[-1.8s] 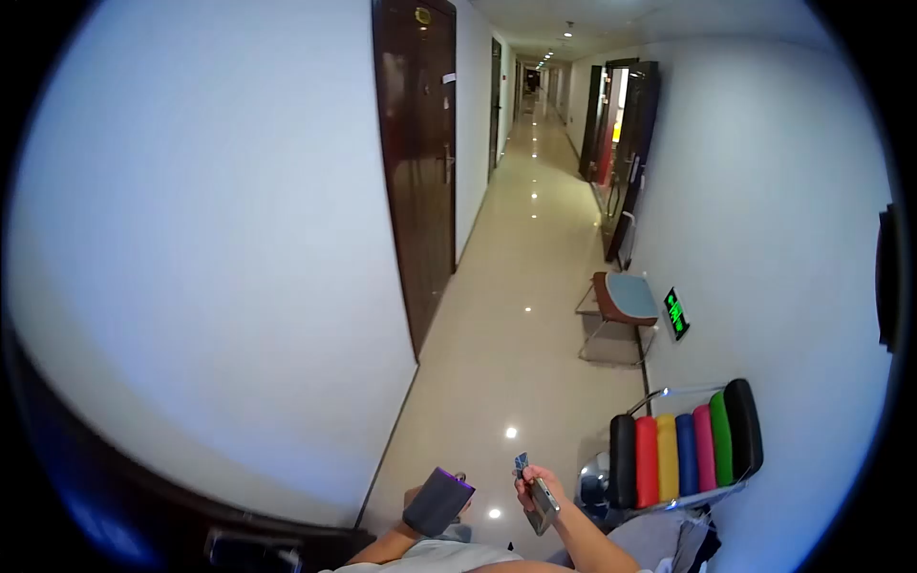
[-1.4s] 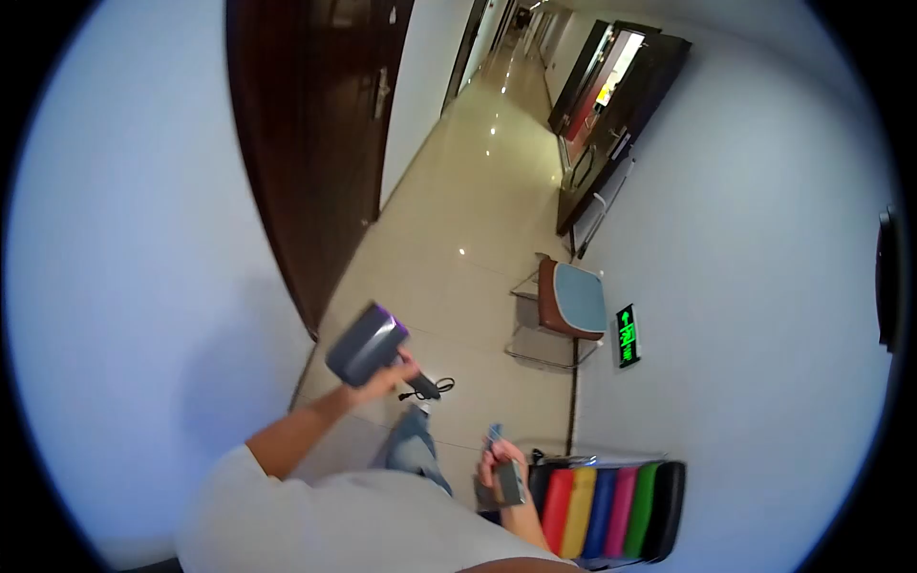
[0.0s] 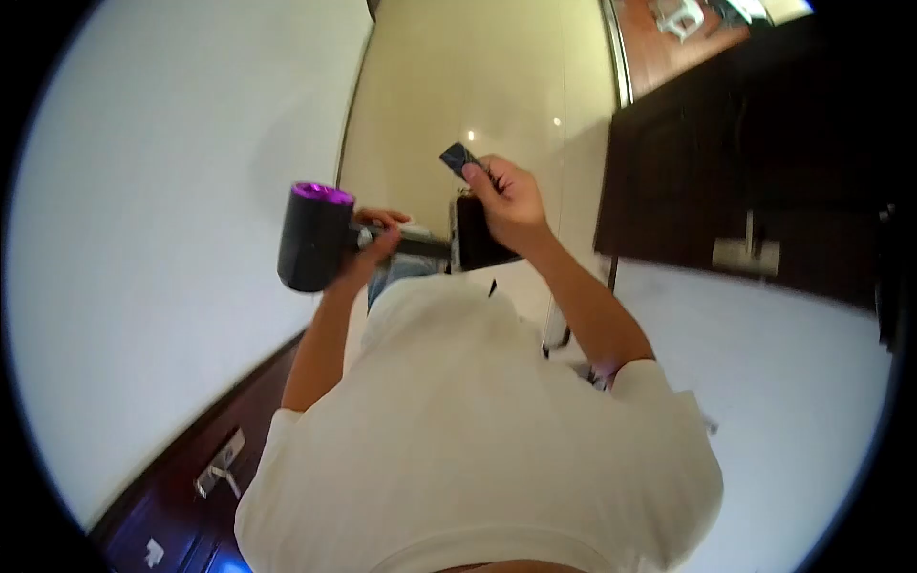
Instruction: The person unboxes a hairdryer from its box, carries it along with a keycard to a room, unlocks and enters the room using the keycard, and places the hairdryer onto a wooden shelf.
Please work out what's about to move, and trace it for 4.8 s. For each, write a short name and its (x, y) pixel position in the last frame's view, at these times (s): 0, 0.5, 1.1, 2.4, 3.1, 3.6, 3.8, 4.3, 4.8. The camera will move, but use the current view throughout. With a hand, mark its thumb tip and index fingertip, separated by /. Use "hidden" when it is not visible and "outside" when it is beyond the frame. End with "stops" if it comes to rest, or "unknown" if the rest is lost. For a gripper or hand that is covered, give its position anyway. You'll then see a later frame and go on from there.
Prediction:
dark gray and purple hairdryer: (321, 238) outside outside outside outside outside outside outside outside
small dark blue keycard: (460, 159) outside outside hidden hidden hidden hidden outside outside
gray-blue smartphone with yellow sticker: (483, 233) (552, 27) outside hidden hidden hidden outside outside outside
left hand: (412, 186)/(405, 183) outside/(471, 4) outside outside outside outside outside outside outside
right hand: (476, 132)/(477, 146) (544, 1)/(535, 7) outside unknown

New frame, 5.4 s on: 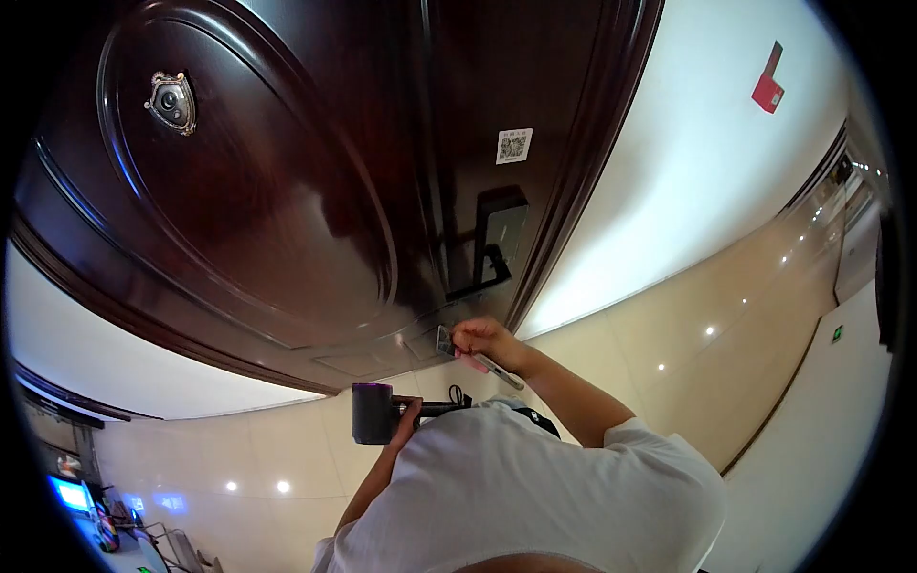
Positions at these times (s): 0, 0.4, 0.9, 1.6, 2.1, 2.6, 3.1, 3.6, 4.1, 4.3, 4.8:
small dark blue keycard: (446, 341) (597, 258) (608, 156) (564, 114) (557, 101) (597, 280) (595, 284) (573, 279) (554, 235) (534, 218) (473, 217)
gray-blue smartphone with yellow sticker: (497, 371) (552, 314) (547, 239) (532, 198) (537, 185) (578, 334) (580, 340) (566, 336) (545, 306) (526, 294) (487, 291)
right hand: (455, 336)/(458, 352) (574, 264)/(560, 272) (594, 179)/(580, 182) (566, 141)/(543, 141) (571, 132)/(543, 117) (599, 294)/(578, 295) (595, 303)/(578, 298) (582, 293)/(558, 292) (555, 250)/(540, 250) (534, 235)/(520, 230) (485, 235)/(466, 235)

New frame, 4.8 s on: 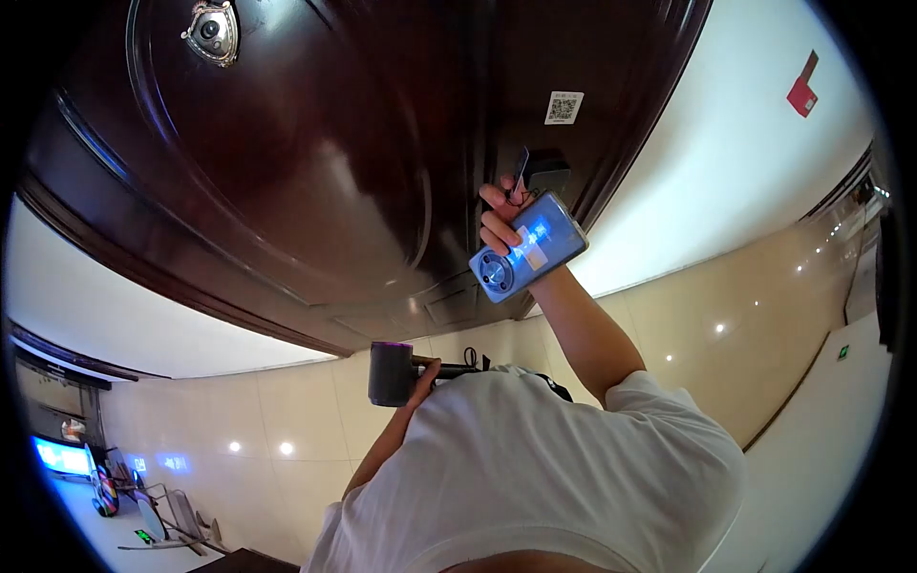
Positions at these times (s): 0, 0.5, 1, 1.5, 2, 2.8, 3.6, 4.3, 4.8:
dark gray and purple hairdryer: (393, 374) (392, 371) (392, 370) (389, 371) (388, 372) (403, 367) (398, 363) (418, 358) (427, 361)
small dark blue keycard: (520, 172) (514, 174) (493, 143) (467, 104) (468, 142) (550, 245) (564, 224) (558, 219) (545, 208)
gray-blue smartphone with yellow sticker: (529, 248) (523, 248) (498, 227) (482, 184) (499, 227) (581, 296) (583, 268) (591, 263) (580, 249)
left hand: (440, 363)/(436, 364) (437, 359)/(433, 360) (432, 358)/(429, 358) (433, 357)/(430, 356) (433, 355)/(431, 354) (450, 355)/(439, 339) (441, 349)/(426, 331) (453, 345)/(442, 339) (463, 341)/(452, 328)
right hand: (530, 191)/(512, 188) (520, 193)/(506, 198) (503, 178)/(466, 175) (481, 135)/(469, 141) (484, 172)/(480, 185) (564, 255)/(565, 249) (580, 231)/(582, 226) (574, 224)/(577, 219) (561, 208)/(569, 208)

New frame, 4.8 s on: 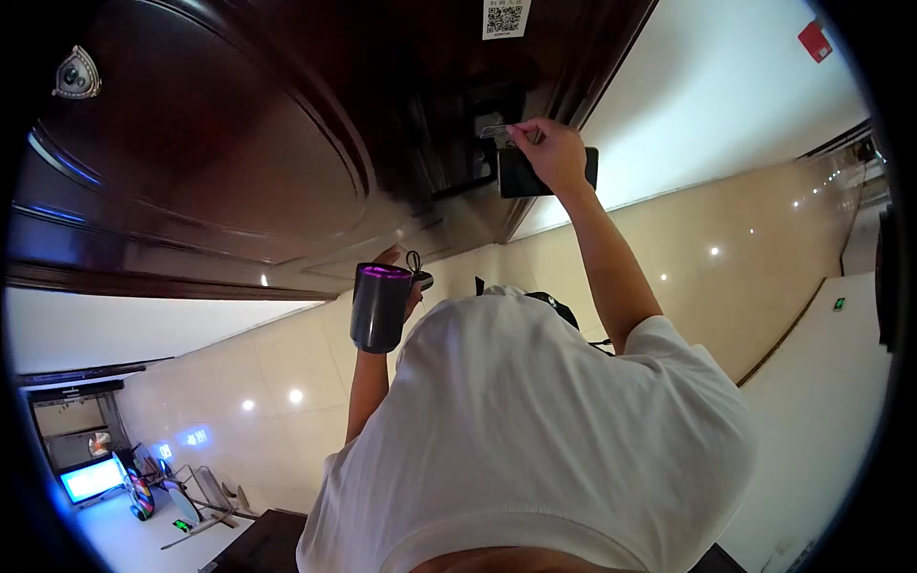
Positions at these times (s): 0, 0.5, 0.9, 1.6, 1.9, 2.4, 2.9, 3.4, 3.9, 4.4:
dark gray and purple hairdryer: (381, 307) (383, 302) (435, 240) (441, 218) (426, 229) (438, 263) (526, 475) (546, 506) (558, 428) hidden
small dark blue keycard: (494, 130) (494, 127) (539, 168) (675, 191) (689, 205) (671, 210) (633, 209) (517, 191) (410, 138) (431, 79)
gray-blue smartphone with yellow sticker: (539, 173) (538, 171) (561, 214) (699, 228) (708, 242) (698, 249) (670, 230) (559, 191) (456, 151) (459, 105)
dark wooden door numbered 2217: (251, 136) (251, 136) (251, 136) (273, 147) (288, 150) (266, 166) (291, 415) (349, 402) (207, 164) (207, 164)
left hand: (418, 281)/(404, 269) (418, 282)/(405, 263) (436, 228)/(427, 194) (422, 224)/(426, 204) (463, 235)/(454, 223) (473, 261)/(462, 251) (526, 430)/(504, 423) (547, 453)/(513, 466) (456, 380)/(443, 382) (355, 201)/(348, 198)
right hand: (512, 129)/(523, 129) (512, 128)/(524, 128) (550, 166)/(552, 151) (677, 188)/(675, 192) (692, 203)/(688, 209) (680, 206)/(672, 213) (637, 201)/(635, 214) (516, 190)/(522, 197) (420, 133)/(424, 147) (430, 76)/(424, 86)

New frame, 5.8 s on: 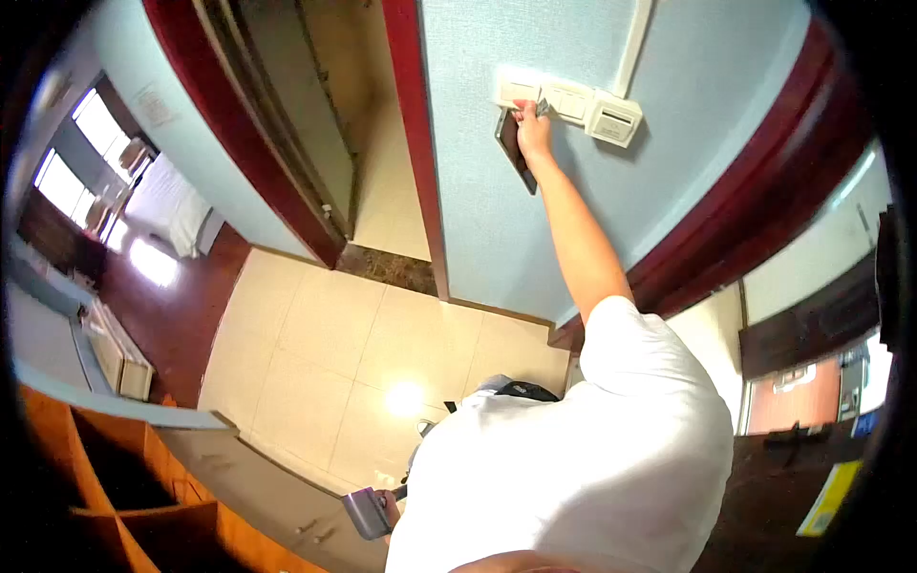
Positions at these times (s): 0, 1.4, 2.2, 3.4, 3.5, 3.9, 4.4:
dark gray and purple hairdryer: (368, 513) (215, 378) (149, 319) (99, 281) (97, 275) (86, 263) (85, 245)
small dark blue keycard: (542, 107) (275, 267) (149, 260) (96, 251) (97, 249) (85, 239) (88, 231)
gray-blue smartphone with yellow sticker: (514, 152) (287, 295) (155, 267) (98, 253) (99, 251) (88, 238) (90, 228)
left hand: (380, 479)/(374, 477) (224, 362)/(222, 369) (149, 317)/(150, 322) (103, 271)/(105, 271) (101, 266)/(102, 266) (92, 254)/(92, 254) (89, 236)/(89, 238)
right hand: (527, 101)/(510, 105) (265, 271)/(277, 286) (142, 266)/(154, 268) (92, 256)/(97, 257) (93, 254)/(98, 254) (82, 242)/(87, 243) (85, 233)/(89, 234)

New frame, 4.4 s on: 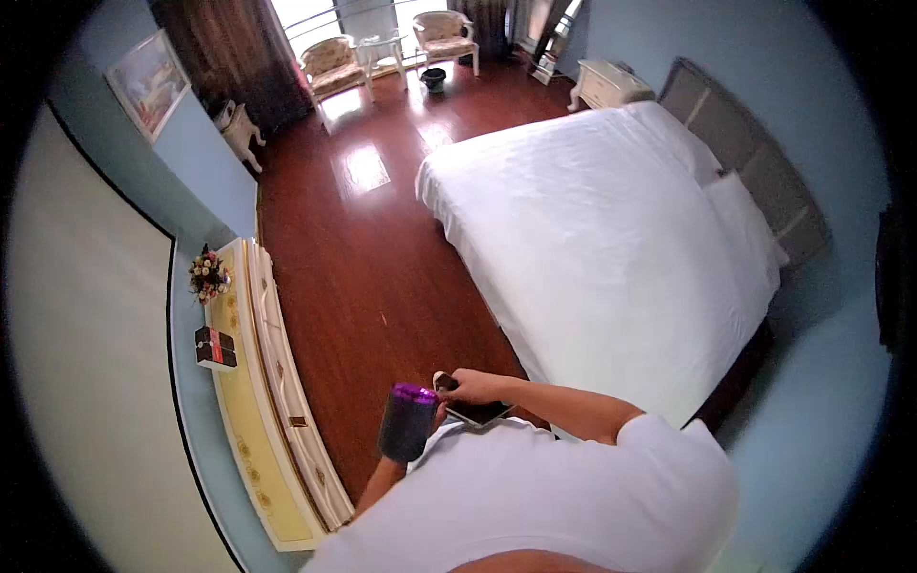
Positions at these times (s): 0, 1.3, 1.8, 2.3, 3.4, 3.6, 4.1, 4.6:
dark gray and purple hairdryer: (407, 421) (354, 116) (332, 74) (339, 41) (363, 16) stops
small dark blue keycard: (446, 382) hidden (345, 66) hidden (379, 12) (382, 5) (376, 9) (366, 16)
gray-blue smartphone with yellow sticker: (479, 410) (369, 105) (353, 67) (351, 35) (377, 14) (379, 7) (366, 11) (355, 18)
left hand: (445, 407)/(438, 406) (348, 116)/(346, 123) (336, 71)/(332, 73) (337, 42)/(334, 43) (369, 15)/(369, 15) (374, 10)/(372, 12) (372, 17)/(373, 17) (364, 17)/(368, 18)
right hand: (435, 398)/(450, 403) (347, 111)/(348, 115) (339, 67)/(341, 73) (340, 37)/(340, 41) (375, 11)/(376, 16) (379, 4)/(379, 9) (373, 8)/(370, 12) (365, 14)/(362, 19)

